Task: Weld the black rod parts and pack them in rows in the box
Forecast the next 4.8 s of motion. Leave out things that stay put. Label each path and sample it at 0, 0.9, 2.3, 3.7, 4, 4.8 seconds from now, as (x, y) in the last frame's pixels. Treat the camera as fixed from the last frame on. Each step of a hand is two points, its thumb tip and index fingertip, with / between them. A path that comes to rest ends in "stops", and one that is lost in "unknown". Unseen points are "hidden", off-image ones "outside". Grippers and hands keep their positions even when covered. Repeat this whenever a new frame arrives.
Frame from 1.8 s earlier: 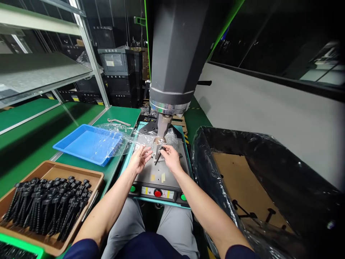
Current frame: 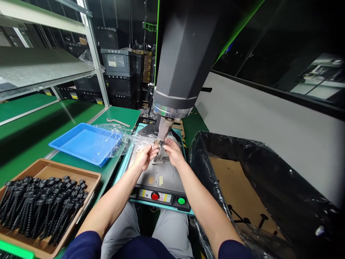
black ribbed rod: (160, 150) (159, 151) (159, 151) (159, 151) (158, 150) (158, 175)
clear plastic film: (137, 140) (139, 141) (138, 141) (137, 143) (136, 143) (129, 152)
left hand: (152, 145)/(153, 145) (153, 150)/(154, 150) (130, 190)/(124, 175) (148, 151)/(148, 150) (146, 147)/(147, 148) (156, 184)/(156, 176)
right hand: (164, 145)/(166, 139) (172, 149)/(172, 150) (182, 199)/(192, 188) (164, 154)/(165, 150) (161, 147)/(163, 140) (157, 175)/(159, 170)

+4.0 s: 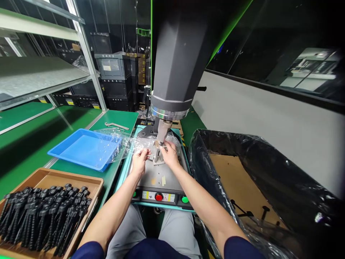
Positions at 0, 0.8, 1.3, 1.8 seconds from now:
black ribbed rod: (159, 151) (161, 176) (149, 189) (140, 194)
clear plastic film: (136, 145) (131, 155) stops
left hand: (147, 149)/(148, 150) (159, 185)/(158, 177) (149, 195)/(151, 193) (144, 211)/(145, 206)
right hand: (161, 148)/(163, 141) (159, 176)/(161, 171) (149, 191)/(147, 192) (136, 194)/(142, 194)

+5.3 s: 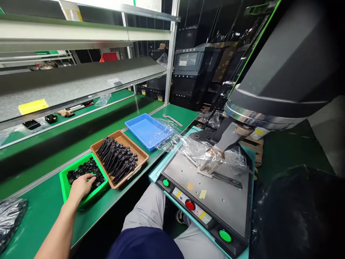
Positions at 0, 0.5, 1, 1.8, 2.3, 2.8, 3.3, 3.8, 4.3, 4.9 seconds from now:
black ribbed rod: hidden hidden hidden (202, 214) (202, 199) (217, 164) (218, 160) (216, 157) stops
small black round cap: (92, 179) (123, 175) (188, 184) (194, 197) (204, 190) (218, 162) (225, 154) (223, 151) stops
clear plastic film: (194, 148) (194, 148) (194, 148) (194, 148) (194, 148) (195, 143) (196, 142) (194, 140) (192, 143) (191, 145)
left hand: (96, 177)/(95, 177) (124, 177)/(126, 170) (187, 187)/(190, 183) (193, 201)/(198, 195) (204, 192)/(203, 191) (197, 153)/(197, 154) (200, 150)/(201, 150) (200, 148)/(201, 147) (201, 152)/(201, 152) (202, 152)/(202, 153)

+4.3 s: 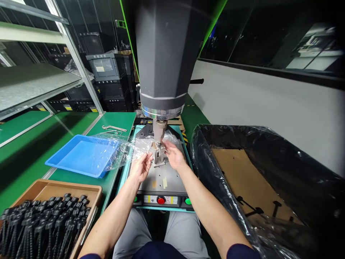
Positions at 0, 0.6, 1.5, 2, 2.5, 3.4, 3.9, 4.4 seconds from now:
black ribbed rod: (158, 153) (158, 153) (158, 153) (158, 153) (158, 153) (158, 154) (160, 155) (165, 184)
small black round cap: (160, 145) (160, 145) (160, 145) hidden hidden (161, 147) (161, 148) (167, 175)
left hand: (147, 154)/(147, 154) (148, 153)/(149, 153) (130, 197)/(124, 187) (130, 197)/(127, 189) (132, 181)/(130, 176) (141, 152)/(141, 153) (141, 152)/(142, 152) (144, 160)/(147, 160)
right hand: (169, 145)/(165, 142) (172, 144)/(169, 147) (192, 200)/(198, 189) (191, 201)/(197, 190) (195, 194)/(196, 189) (160, 149)/(161, 140) (161, 150)/(160, 145) (166, 178)/(164, 169)

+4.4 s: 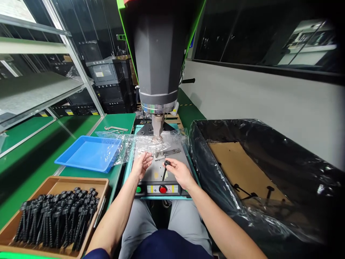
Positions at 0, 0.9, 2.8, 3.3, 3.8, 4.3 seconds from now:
black ribbed rod: (165, 170) (133, 189) hidden hidden hidden hidden
black ribbed rod: hidden hidden hidden hidden (187, 174) (159, 183)
small black round cap: (167, 163) (138, 182) hidden hidden hidden hidden
small black round cap: hidden hidden outside outside (113, 198) (140, 190)
left hand: (146, 153)/(148, 154) (133, 201)/(137, 197) outside outside (114, 202)/(115, 192) (143, 196)/(140, 185)
right hand: (166, 165)/(164, 159) (130, 195)/(132, 189) unknown

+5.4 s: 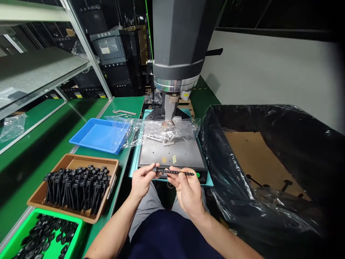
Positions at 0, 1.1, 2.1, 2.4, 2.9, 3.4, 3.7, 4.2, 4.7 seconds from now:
black ribbed rod: (174, 172) (176, 152) (169, 130) stops
small black round cap: (155, 170) (172, 140) (169, 123) stops
left hand: (155, 171)/(156, 163) (155, 138)/(158, 139) (154, 124)/(152, 125) (154, 125)/(153, 126) (163, 126)/(162, 126) (170, 127)/(171, 123) (170, 133)/(170, 122) (168, 135)/(169, 122) (143, 169)/(136, 162)
right hand: (180, 172)/(182, 170) (172, 138)/(170, 137) (170, 122)/(169, 124) (175, 131)/(175, 124) (181, 125)/(179, 124) (184, 122)/(183, 122) (183, 125)/(182, 126) (190, 127)/(189, 131) (200, 170)/(205, 162)

